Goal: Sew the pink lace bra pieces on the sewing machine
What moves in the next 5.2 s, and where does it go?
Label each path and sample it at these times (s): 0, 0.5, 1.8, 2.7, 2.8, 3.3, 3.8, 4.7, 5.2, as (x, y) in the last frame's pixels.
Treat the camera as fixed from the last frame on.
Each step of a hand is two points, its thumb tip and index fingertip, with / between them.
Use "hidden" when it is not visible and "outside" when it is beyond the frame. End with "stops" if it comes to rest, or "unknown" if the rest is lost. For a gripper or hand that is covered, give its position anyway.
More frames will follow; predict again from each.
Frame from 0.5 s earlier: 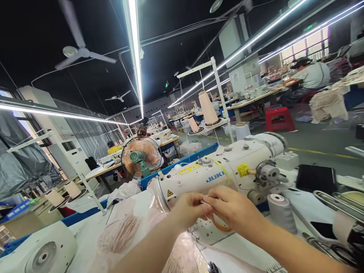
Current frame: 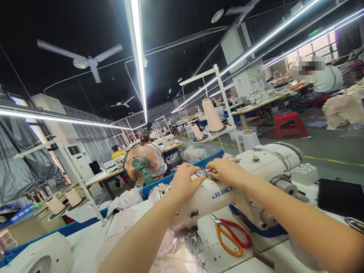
left hand: (203, 177)/(202, 171) (215, 169)/(210, 165) (205, 172)/(210, 173) (204, 176)/(206, 180) (203, 176)/(205, 180) (202, 179)/(207, 182) (202, 178)/(207, 180) (201, 181)/(206, 182) (200, 182)/(206, 182)
right hand: (209, 172)/(207, 171) (216, 153)/(215, 150) (214, 167)/(219, 170) unknown

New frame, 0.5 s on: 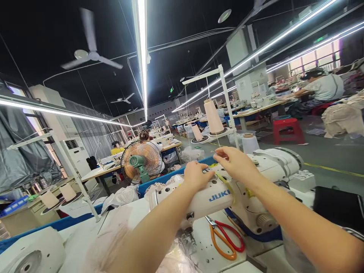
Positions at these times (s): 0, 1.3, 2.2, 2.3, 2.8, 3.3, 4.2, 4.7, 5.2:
left hand: (213, 172)/(208, 167) (203, 173)/(208, 175) (201, 178)/(203, 182) (201, 178)/(203, 182) (199, 181)/(204, 183) (199, 180)/(204, 182) (198, 182)/(203, 184) stops
right hand: (216, 155)/(215, 152) (213, 169)/(217, 173) unknown

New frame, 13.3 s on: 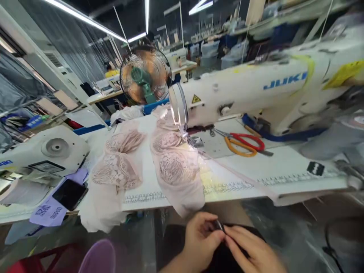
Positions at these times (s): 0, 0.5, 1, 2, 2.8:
metal bobbin case: (219, 227) (225, 238) (224, 237) (224, 239) (230, 247)
left hand: (225, 237)/(217, 222) (224, 240)/(224, 229) (225, 240)/(223, 227) (223, 240)/(221, 230) (228, 245)/(226, 237)

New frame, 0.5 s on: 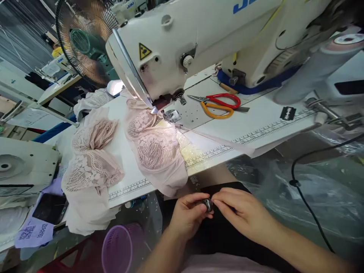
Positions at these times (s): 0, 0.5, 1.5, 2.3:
metal bobbin case: (208, 205) (208, 204) (208, 205) (214, 211)
right hand: (216, 199)/(214, 212) (218, 193)/(217, 206) (223, 202)/(233, 216) (220, 204)/(229, 215)

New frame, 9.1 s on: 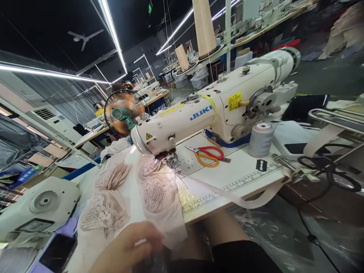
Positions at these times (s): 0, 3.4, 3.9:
left hand: (156, 247)/(165, 242) (169, 178)/(162, 161) (168, 178)/(161, 161)

